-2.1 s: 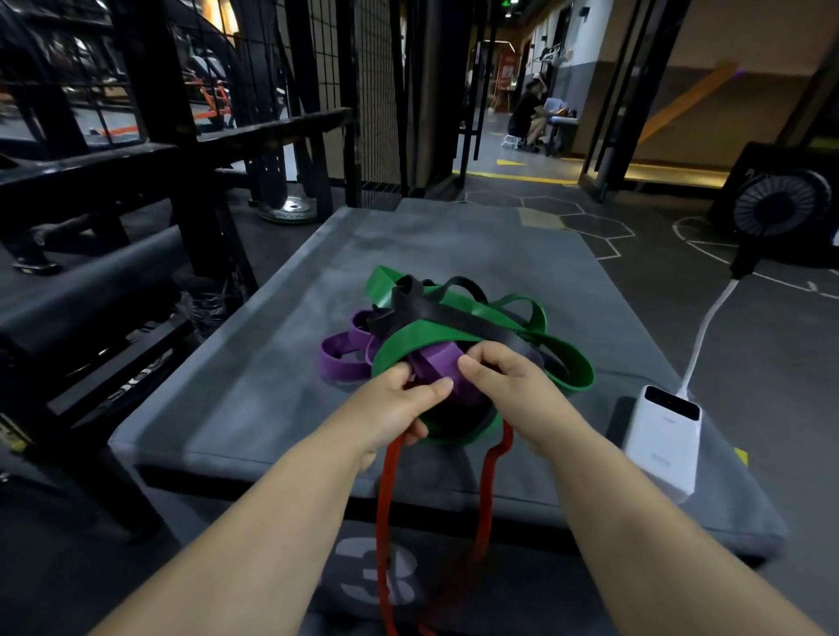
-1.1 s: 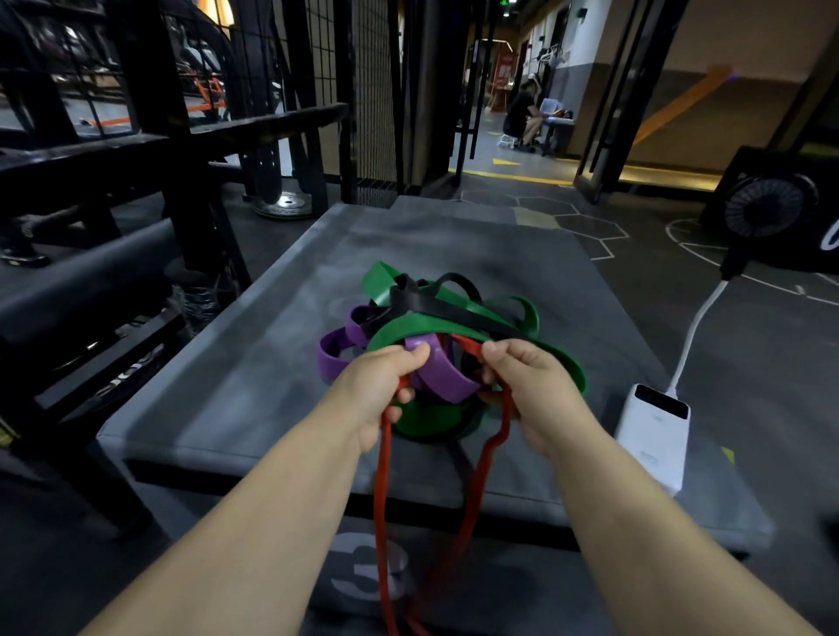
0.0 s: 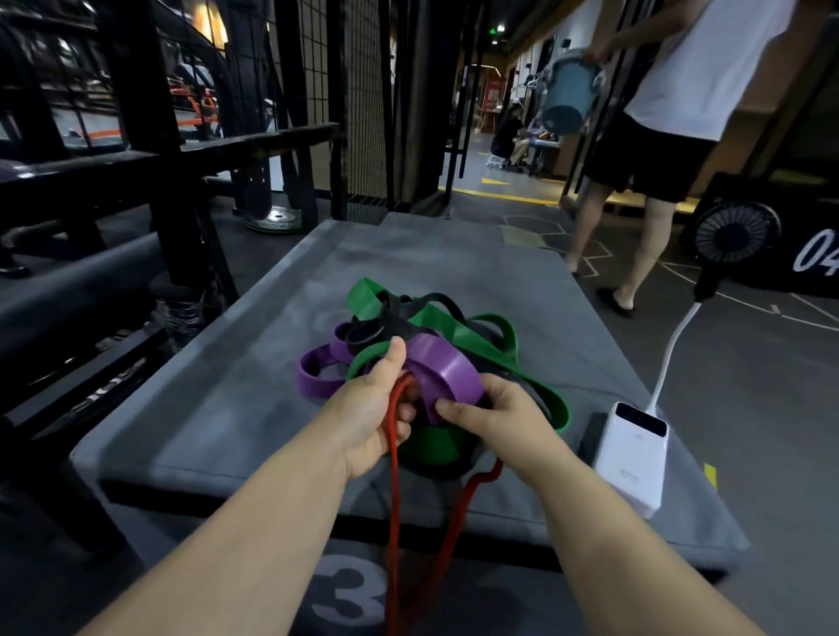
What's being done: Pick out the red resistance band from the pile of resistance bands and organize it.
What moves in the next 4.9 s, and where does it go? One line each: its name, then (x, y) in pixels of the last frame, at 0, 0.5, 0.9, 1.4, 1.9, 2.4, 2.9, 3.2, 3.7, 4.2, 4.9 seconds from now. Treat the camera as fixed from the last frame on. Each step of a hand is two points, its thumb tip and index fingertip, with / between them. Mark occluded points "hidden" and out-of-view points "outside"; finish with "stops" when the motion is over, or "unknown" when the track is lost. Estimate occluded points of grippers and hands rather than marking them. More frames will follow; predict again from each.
red resistance band: (393, 433) (424, 394) (421, 399) (410, 383) (436, 400) (432, 389) (481, 374) (470, 386) (486, 477) (504, 485) (384, 449)
purple resistance band: (430, 363) (441, 343) (438, 349) (439, 356) (445, 359) (455, 363) (443, 358) (437, 362) (455, 366) (460, 371) (423, 383)
left hand: (405, 336)/(414, 383) (455, 400)/(446, 383) (453, 415)/(435, 414) (449, 403)/(435, 406) (468, 429)/(448, 422) (474, 430)/(455, 394) (438, 345)/(442, 361) (427, 342)/(432, 364) (481, 376)/(457, 384) (484, 414)/(480, 416) (404, 329)/(412, 376)
right hand: (435, 408)/(439, 393) (458, 360)/(456, 360) (460, 355)/(472, 363) (438, 400)/(443, 380) (481, 366)/(492, 373) (486, 349)/(498, 362) (445, 385)/(444, 380) (427, 412)/(429, 402) (484, 342)/(465, 348) (503, 332)/(515, 376) (426, 414)/(427, 398)

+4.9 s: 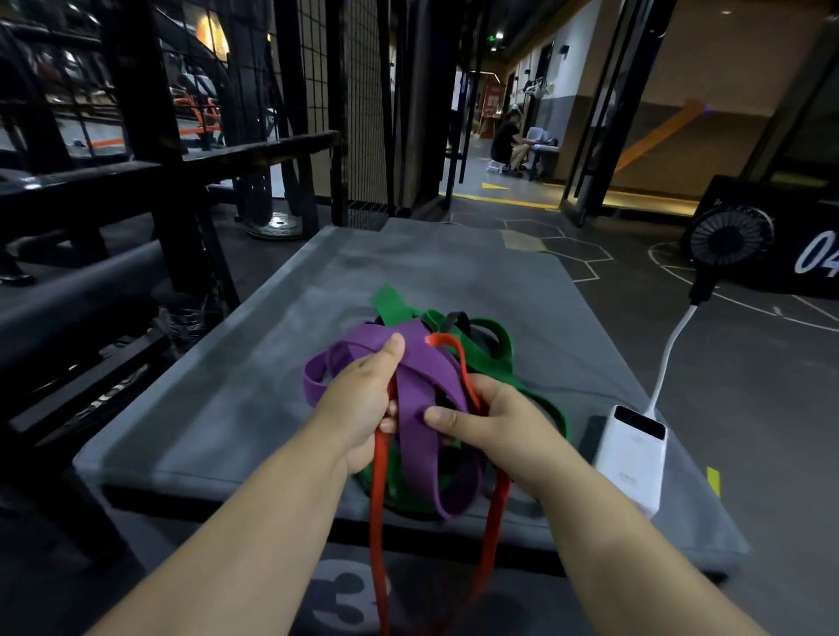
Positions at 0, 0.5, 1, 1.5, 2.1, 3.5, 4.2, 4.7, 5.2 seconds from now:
red resistance band: (381, 452) (383, 463) (387, 474) (372, 492) (380, 492) (453, 440) (515, 490) (566, 534) (529, 502)
left hand: (401, 334)/(409, 379) (408, 347)/(422, 385) (407, 350)/(434, 375) (415, 363)/(420, 394) (419, 363)/(425, 395) (438, 419)/(449, 445) (430, 395)/(447, 411) (465, 420)/(469, 443) (484, 481)/(491, 494)
right hand: (423, 418)/(424, 401) (493, 361)/(482, 339) (493, 345)/(420, 401) (463, 381)/(429, 399) (426, 410)/(432, 409) (457, 391)/(443, 428) (505, 489)/(510, 542) (544, 381)/(537, 446) (511, 414)/(477, 400)

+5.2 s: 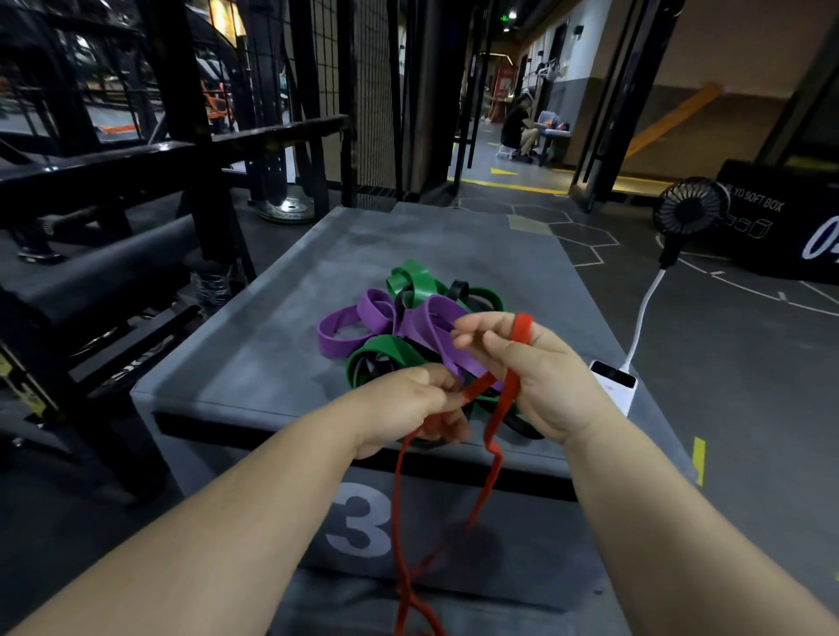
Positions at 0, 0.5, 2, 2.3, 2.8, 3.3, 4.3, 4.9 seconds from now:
red resistance band: (498, 407) (480, 387) (456, 395) (452, 405) (494, 399) (523, 363) (445, 398) (446, 418)
left hand: (466, 397)/(470, 405) (452, 403)/(456, 394) (433, 358)/(432, 377) (404, 316)/(420, 336) (458, 402)/(447, 399) (456, 420)/(452, 430) (436, 381)/(439, 379) (440, 336)/(456, 364)
right hand: (485, 337)/(458, 327) (481, 339)/(458, 339) (478, 325)/(400, 421) (427, 380)/(417, 432) (514, 289)/(506, 295) (571, 262)/(553, 265) (413, 405)/(443, 432) (460, 313)/(460, 349)

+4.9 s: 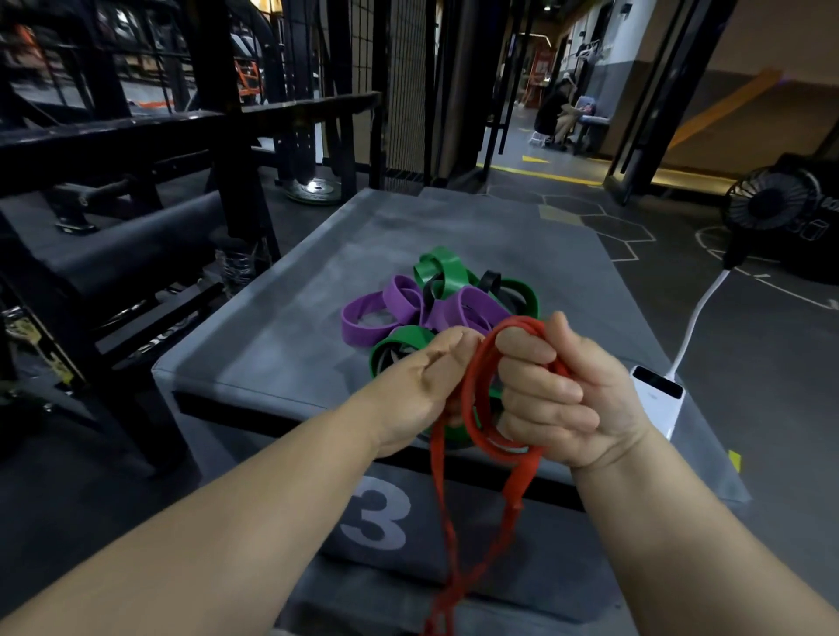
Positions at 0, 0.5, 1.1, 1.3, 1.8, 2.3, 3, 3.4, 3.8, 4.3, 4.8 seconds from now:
red resistance band: (485, 426) (527, 395) (579, 362) (569, 384) (504, 402) (486, 415) (481, 449) (552, 385) (547, 377) (506, 387) (502, 381)
left hand: (482, 333)/(494, 364) (483, 356)/(487, 384) (475, 432)/(485, 445) (489, 410)/(485, 425) (484, 388)/(469, 367) (466, 369)/(460, 376) (487, 340)/(469, 389) (497, 404)/(480, 393) (482, 415)/(495, 423) (486, 403)/(493, 396) (472, 425)/(479, 401)
right hand: (510, 309)/(510, 352) (543, 279)/(517, 277) (646, 239)/(632, 236) (579, 287)/(567, 278) (467, 340)/(480, 391) (460, 381)/(485, 419) (515, 309)/(525, 378) (605, 260)/(590, 272) (620, 264)/(586, 255) (472, 356)/(475, 351) (462, 375)/(466, 384)

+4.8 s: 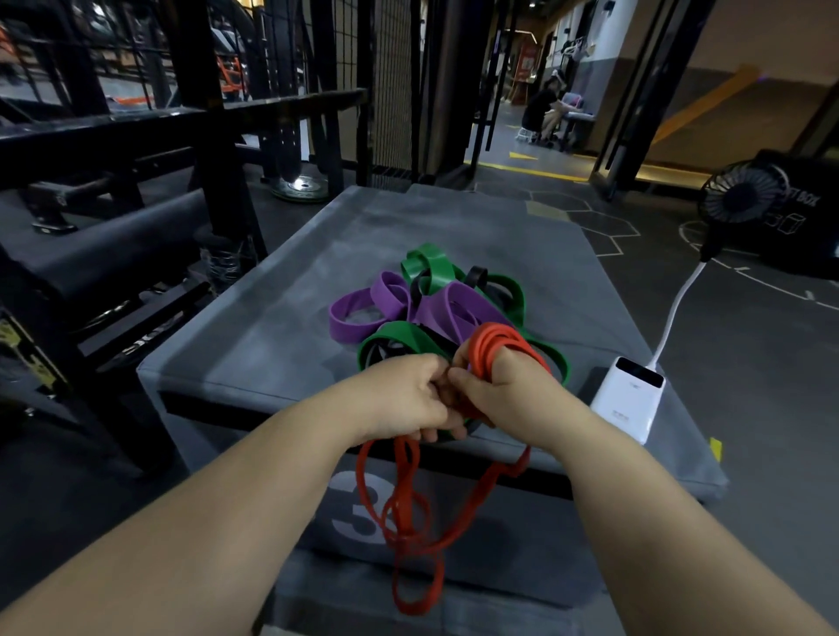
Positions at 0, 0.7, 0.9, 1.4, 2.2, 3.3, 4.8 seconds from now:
red resistance band: (488, 374) (510, 379) (487, 398) (460, 440) (523, 390) (561, 374) (462, 413)
left hand: (460, 417)/(466, 394) (448, 388)/(459, 388) (450, 376)/(459, 379) (462, 370)/(453, 368) (444, 333)/(424, 380) (447, 450)/(451, 448) (453, 352)/(437, 351)
right hand: (449, 368)/(453, 377) (478, 351)/(485, 367) (480, 336)/(478, 387) (435, 408)/(470, 447) (553, 306)/(573, 356) (623, 270)/(602, 293) (433, 370)/(435, 402)

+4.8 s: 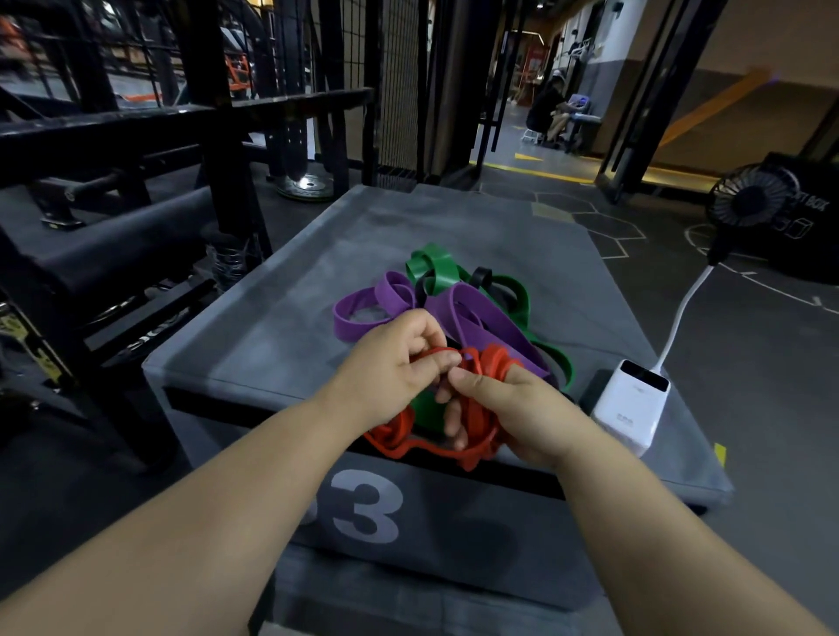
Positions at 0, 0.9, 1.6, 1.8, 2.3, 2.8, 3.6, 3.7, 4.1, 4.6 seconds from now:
red resistance band: (465, 413) (478, 401) (493, 397) (460, 414) (444, 437) (444, 459) (457, 423) (466, 413) (520, 370) (547, 365)
left hand: (457, 352)/(441, 350) (442, 378)/(438, 376) (484, 393)/(439, 417) (482, 355)/(447, 377) (478, 370)/(490, 359) (486, 364)/(474, 398) (462, 347)/(474, 382) (457, 346)/(481, 379) (482, 423)/(467, 427) (439, 426)/(430, 418)
right hand: (437, 370)/(438, 402) (483, 339)/(454, 352) (482, 339)/(456, 337) (457, 352)/(435, 393) (447, 401)/(472, 421) (462, 416)/(472, 447) (483, 372)/(438, 373) (499, 355)/(461, 355) (593, 293)/(572, 309) (590, 290)/(601, 326)

